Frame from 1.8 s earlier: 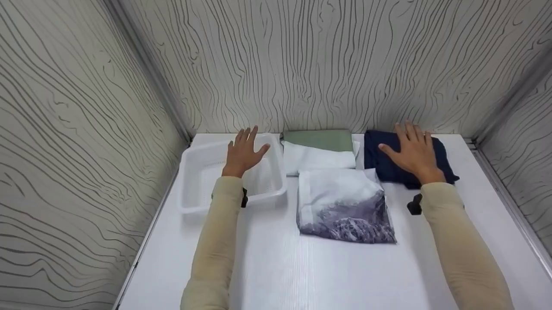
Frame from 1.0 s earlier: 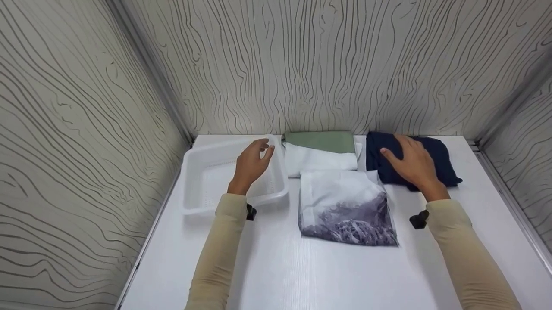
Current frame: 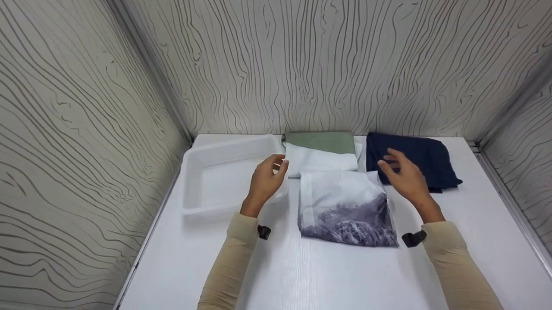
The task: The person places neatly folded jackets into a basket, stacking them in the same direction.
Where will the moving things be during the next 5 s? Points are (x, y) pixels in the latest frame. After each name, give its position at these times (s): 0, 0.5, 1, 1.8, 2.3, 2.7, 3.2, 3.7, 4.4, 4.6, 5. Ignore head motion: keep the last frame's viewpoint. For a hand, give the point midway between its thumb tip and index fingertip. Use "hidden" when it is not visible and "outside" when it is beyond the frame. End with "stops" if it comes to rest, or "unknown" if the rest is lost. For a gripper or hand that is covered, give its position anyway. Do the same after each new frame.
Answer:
left hand: (294, 166) (304, 178) (316, 192) (314, 200) (310, 197) (314, 201) (310, 197) (319, 202) stops
right hand: (391, 163) (389, 173) (386, 181) (387, 200) (384, 202) (378, 203) (377, 197) (369, 201) (365, 206) stops

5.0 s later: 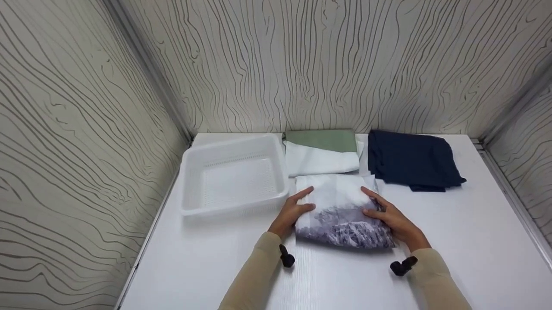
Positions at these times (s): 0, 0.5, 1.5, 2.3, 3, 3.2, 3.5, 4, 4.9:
white and purple mountain-print folded jacket: (340, 211) (344, 205) (344, 190) (335, 175) (318, 169) (313, 168) (307, 166) (295, 164) (273, 163)
left hand: (321, 203) (325, 199) (323, 184) (313, 170) (296, 165) (291, 165) (285, 164) (274, 164) (252, 165)
right hand: (369, 206) (376, 201) (376, 186) (368, 172) (351, 165) (346, 164) (338, 162) (327, 159) (304, 157)

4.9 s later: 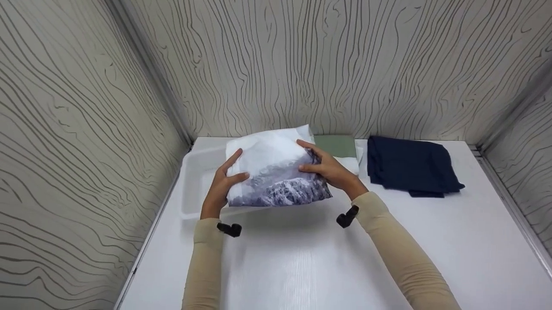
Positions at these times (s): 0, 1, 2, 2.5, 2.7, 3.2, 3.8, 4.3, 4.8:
white and purple mountain-print folded jacket: (274, 167) (254, 167) (241, 168) (239, 168) (238, 169) (239, 175) (237, 182) stops
left hand: (252, 169) (232, 169) (219, 173) (217, 173) (217, 174) (220, 179) (215, 191) (212, 189) (219, 179)
right hand: (304, 162) (283, 161) (273, 163) (268, 162) (268, 163) (270, 170) (275, 179) (276, 178) (284, 174)

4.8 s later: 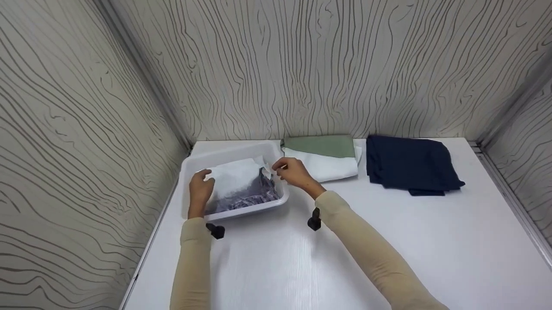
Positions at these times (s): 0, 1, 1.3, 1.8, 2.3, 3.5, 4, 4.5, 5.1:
green and white folded jacket: (321, 158) (321, 158) (321, 158) (321, 158) (321, 158) (321, 160) (327, 167) (331, 174) (332, 177)
left hand: (218, 183) (266, 167) (280, 164) (300, 163) (311, 165) (315, 174) (322, 182) (312, 190) (305, 188)
right hand: (282, 177) (317, 167) (329, 165) (344, 164) (361, 164) (360, 182) (370, 192) stops

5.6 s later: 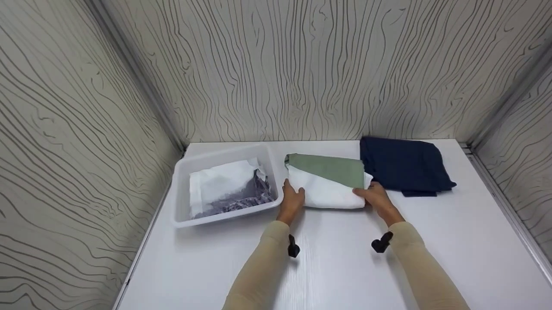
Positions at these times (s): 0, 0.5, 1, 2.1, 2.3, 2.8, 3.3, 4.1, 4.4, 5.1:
green and white folded jacket: (326, 182) (328, 190) (329, 195) (330, 199) (331, 199) (332, 196) (336, 191) (337, 181) (334, 178) (324, 173)
left hand: (300, 191) (303, 193) (300, 191) (315, 196) (315, 196) (317, 192) (319, 186) (319, 176) (316, 173) (306, 168)

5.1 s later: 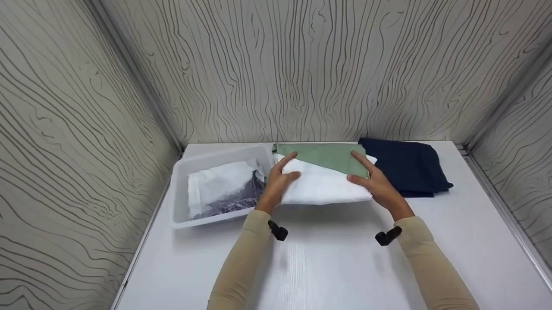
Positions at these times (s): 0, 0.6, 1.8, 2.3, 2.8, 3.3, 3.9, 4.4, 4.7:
green and white folded jacket: (323, 174) (311, 171) (285, 170) (275, 171) (266, 172) (256, 171) (245, 173) (240, 173) (238, 173)
left hand: (305, 169) (293, 167) (266, 167) (257, 168) (248, 170) (239, 171) (229, 172) (223, 172) (222, 174)
right hand: (357, 172) (344, 168) (318, 164) (308, 165) unknown

